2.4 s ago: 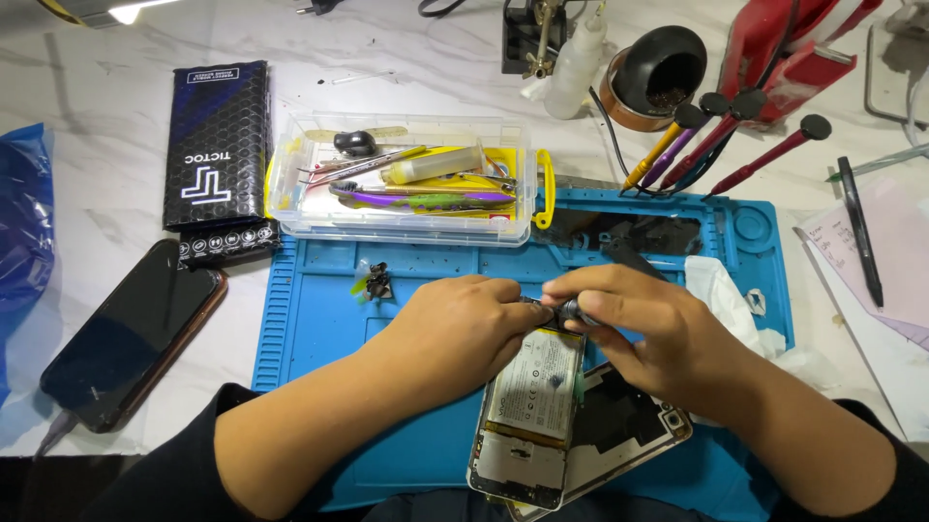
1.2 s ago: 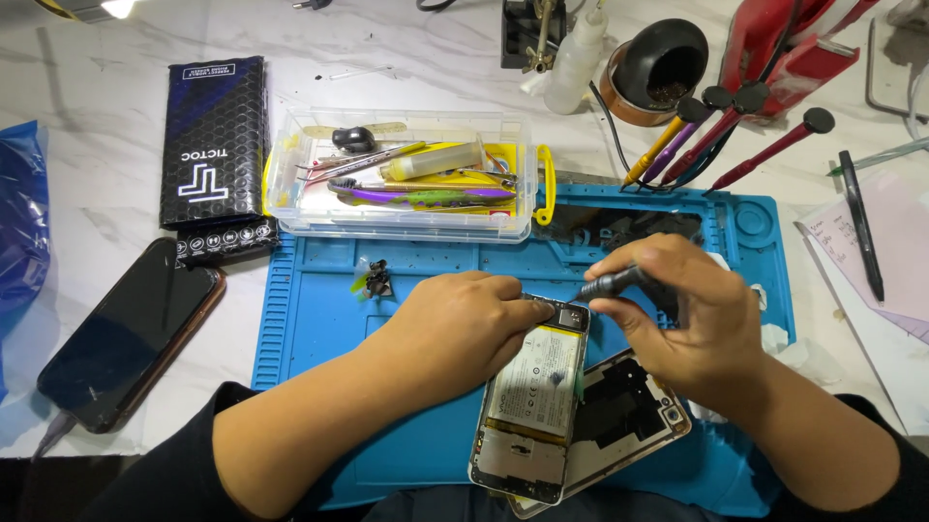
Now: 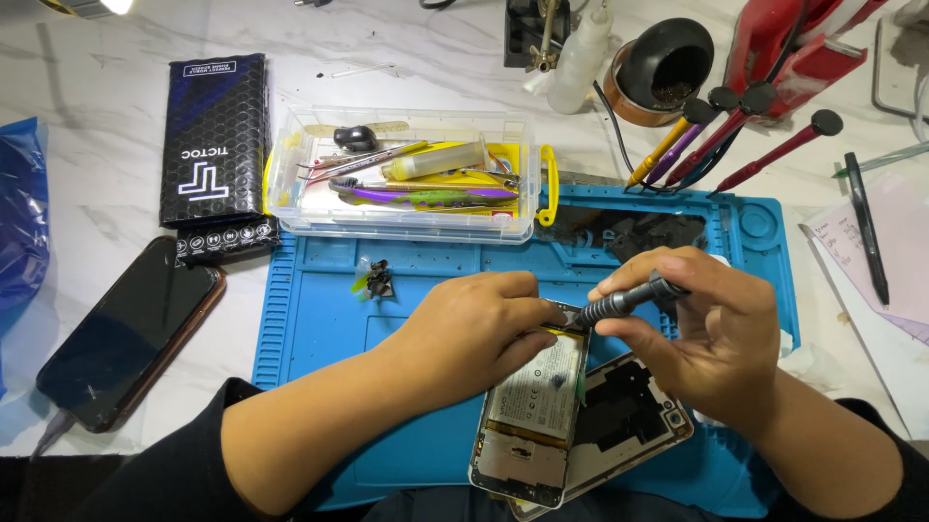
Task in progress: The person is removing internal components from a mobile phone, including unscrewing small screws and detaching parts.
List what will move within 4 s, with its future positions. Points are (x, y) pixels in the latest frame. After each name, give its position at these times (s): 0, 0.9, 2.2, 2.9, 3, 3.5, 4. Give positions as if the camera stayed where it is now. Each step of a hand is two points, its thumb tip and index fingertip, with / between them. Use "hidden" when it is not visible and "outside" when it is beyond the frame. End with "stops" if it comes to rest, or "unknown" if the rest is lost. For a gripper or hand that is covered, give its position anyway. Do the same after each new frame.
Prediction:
gray precision screwdriver: (624, 302) (626, 305) (618, 288) (613, 291) (613, 292) (622, 306) (622, 321)
left hand: (552, 338)/(565, 322) (553, 337)/(547, 335) (530, 335)/(547, 331) stops
right hand: (606, 337)/(651, 257) (604, 341)/(654, 268) (596, 320)/(625, 265) (594, 324)/(616, 266) (596, 325)/(618, 266) (612, 339)/(633, 285) (608, 356)/(631, 307)

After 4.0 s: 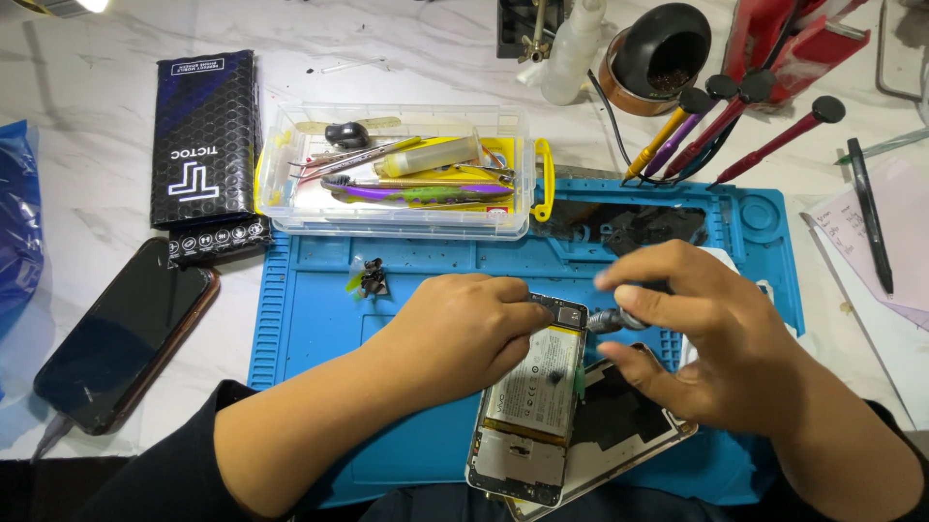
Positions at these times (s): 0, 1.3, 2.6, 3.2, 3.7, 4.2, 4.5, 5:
gray precision screwdriver: (615, 319) (616, 314) (612, 315) (609, 317) (606, 320) (652, 309) (683, 350) (692, 355)
left hand: (523, 330)/(543, 327) (550, 308)/(556, 320) (542, 304)/(551, 324) (550, 293)/(553, 299) (546, 286)/(534, 298) (561, 306)/(561, 310) stops
right hand: (602, 355)/(624, 305) (611, 345)/(619, 290) (602, 342)/(620, 296) (594, 356)/(619, 303) (601, 354)/(609, 297) (606, 339)/(640, 295) (636, 356)/(799, 343) (646, 359)/(759, 339)

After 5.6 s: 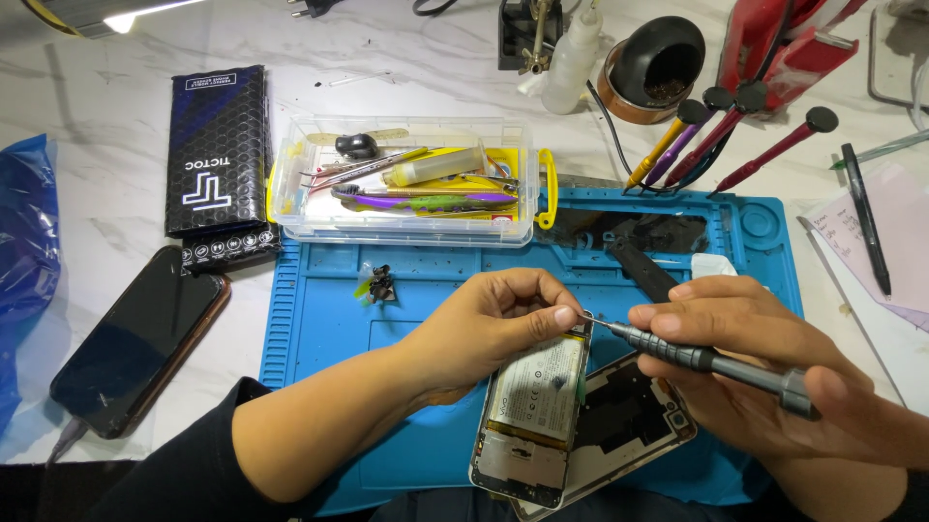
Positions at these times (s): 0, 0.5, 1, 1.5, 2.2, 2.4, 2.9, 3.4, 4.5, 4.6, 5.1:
gray precision screwdriver: (697, 358) (700, 360) (694, 358) (621, 325) (566, 313) (557, 317) (539, 327) (546, 325) (547, 331) (542, 349) (551, 341)
left hand: (573, 315)/(574, 319) (574, 315)/(574, 319) (575, 311)/(574, 319) (507, 302)/(524, 300) (486, 327)/(498, 334) (488, 330)/(497, 335) (488, 332)/(497, 337) (492, 335)/(497, 341) stops
right hand: (654, 369)/(757, 338) (660, 378)/(768, 349) (647, 356)/(735, 333) (598, 342)/(686, 300) (548, 345)/(566, 278) (546, 346)/(577, 281) (551, 349)/(558, 310) (544, 359)/(567, 315) (565, 351)/(567, 327) (561, 351)/(551, 353) (544, 359)/(557, 331)

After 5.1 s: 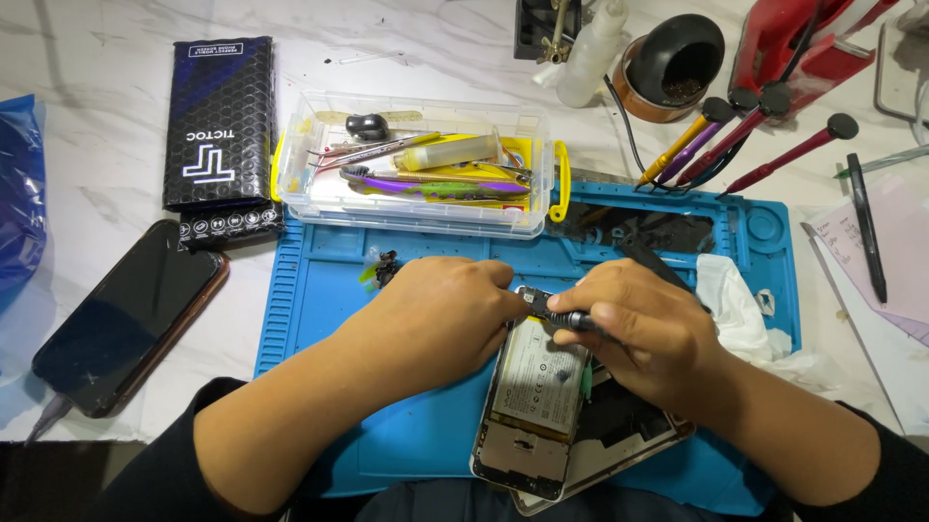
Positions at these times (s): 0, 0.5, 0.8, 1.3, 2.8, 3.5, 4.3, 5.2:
gray precision screwdriver: (572, 320) (653, 275) (633, 281) (641, 283) (645, 300) (589, 293) (577, 298) (572, 287)
left hand: (505, 320)/(504, 325) (518, 321)/(505, 337) (521, 323)/(514, 333) (556, 325)/(563, 317) (564, 332)/(560, 329) (508, 307)/(504, 311) (512, 311)/(512, 311) (561, 306)/(583, 263)
right hand: (560, 339)/(584, 309) (632, 307)/(682, 229) (607, 315)/(645, 243) (610, 322)/(659, 245) (619, 337)/(684, 256) (570, 318)/(609, 271) (562, 318)/(594, 272) (602, 286)/(586, 264)

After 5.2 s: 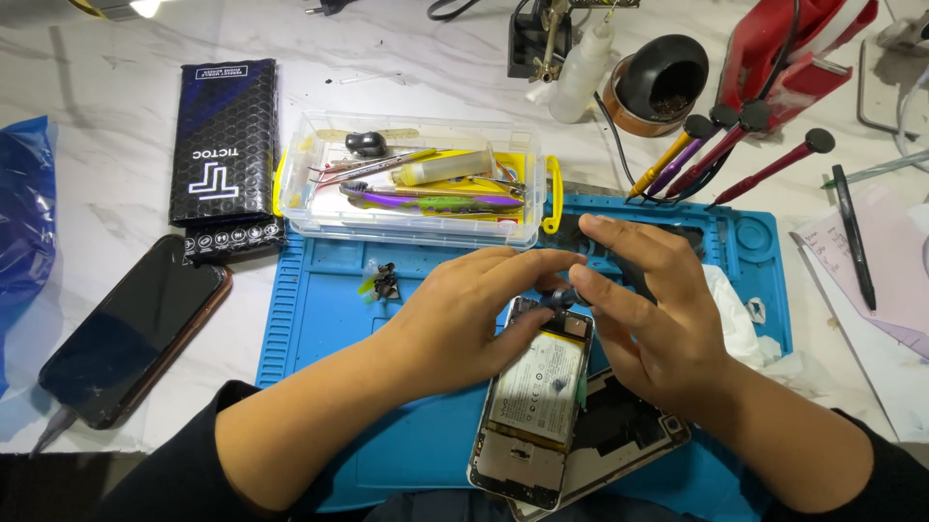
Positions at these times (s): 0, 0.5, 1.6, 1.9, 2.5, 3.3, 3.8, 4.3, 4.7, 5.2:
gray precision screwdriver: (563, 297) (543, 305) (539, 307) (536, 309) (538, 312) (534, 314) (539, 317) (559, 302) (613, 294) (629, 275)
left hand: (554, 316)/(573, 274) (567, 327)/(574, 241) (541, 325)/(581, 225) (562, 331)/(577, 231) (536, 339)/(587, 237) (535, 329)/(584, 228) (545, 335)/(597, 246) (550, 316)/(584, 235) (545, 305)/(582, 227) (524, 269)/(545, 244)
right hand: (592, 296)/(575, 275) (576, 307)/(565, 287) (584, 304)/(562, 295) (577, 313)/(560, 303) (583, 308)/(550, 311) (588, 308)/(551, 309) (584, 314)/(548, 329) (591, 307)/(561, 297) (595, 305)/(592, 274) (618, 278)/(605, 245)

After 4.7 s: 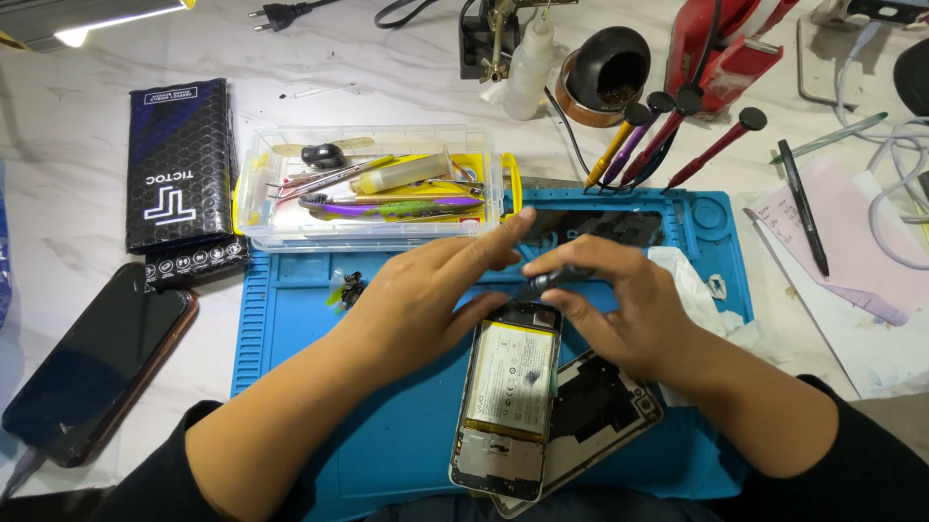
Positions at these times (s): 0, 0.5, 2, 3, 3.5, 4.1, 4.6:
gray precision screwdriver: (552, 280) (580, 254) hidden hidden hidden (613, 350) (613, 350)
opened phone with exposed battery: (507, 399) (507, 399) (507, 399) (526, 353) (672, 231) (552, 192) (575, 175)
phone back cover: (584, 422) (584, 422) (584, 422) (584, 422) (572, 446) (507, 423) (427, 232)
left hand: (501, 299)/(522, 219) (472, 264)/(488, 238) (454, 281)/(475, 262) (508, 321)/(537, 297) outside/(664, 389) (566, 499)/(583, 430) (389, 174)/(519, 153)
right hand: (545, 294)/(541, 264) (572, 266)/(558, 235) (539, 325)/(524, 317) (633, 343)/(598, 347) (721, 335)/(700, 245) (602, 280)/(540, 180) (631, 245)/(623, 167)

